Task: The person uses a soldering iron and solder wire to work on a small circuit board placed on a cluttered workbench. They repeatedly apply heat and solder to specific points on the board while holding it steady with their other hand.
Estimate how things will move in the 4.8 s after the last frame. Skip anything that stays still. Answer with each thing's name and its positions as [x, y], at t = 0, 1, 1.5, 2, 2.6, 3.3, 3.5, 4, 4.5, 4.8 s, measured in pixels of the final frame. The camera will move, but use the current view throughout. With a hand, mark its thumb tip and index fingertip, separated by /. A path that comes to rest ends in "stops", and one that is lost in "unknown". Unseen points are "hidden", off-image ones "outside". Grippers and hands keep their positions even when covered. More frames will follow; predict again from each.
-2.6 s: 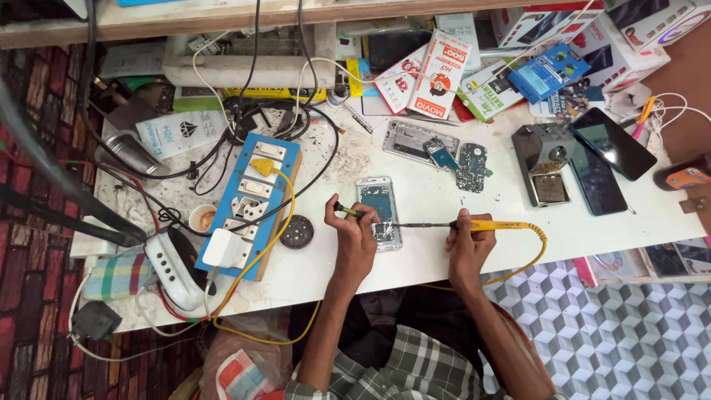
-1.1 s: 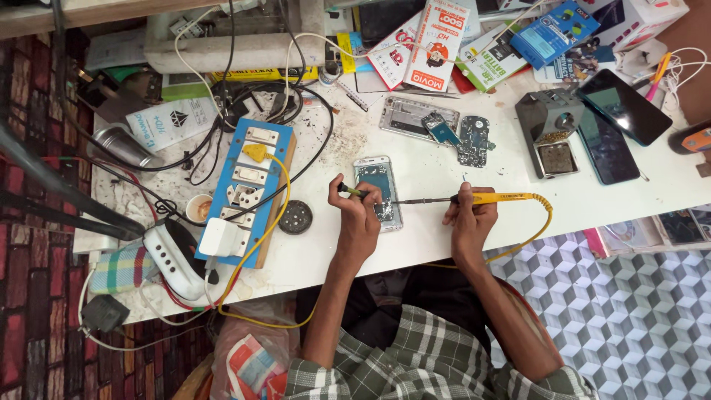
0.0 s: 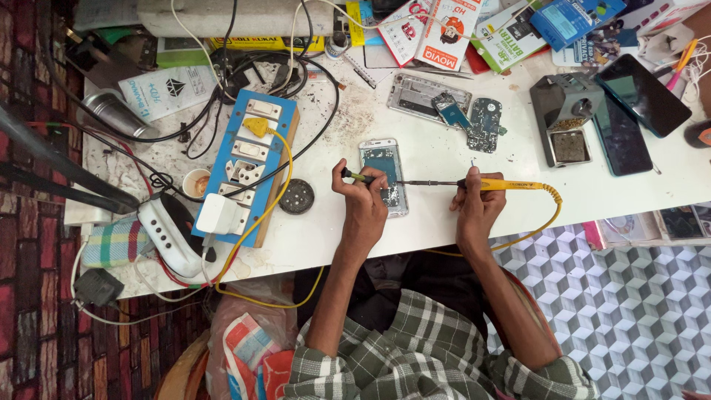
left hand: [376, 181]/[352, 160] [378, 180]/[356, 165] [379, 180]/[348, 166] [372, 177]/[337, 163] [373, 170]/[346, 154] [366, 168]/[343, 149] [369, 169]/[344, 150] stops

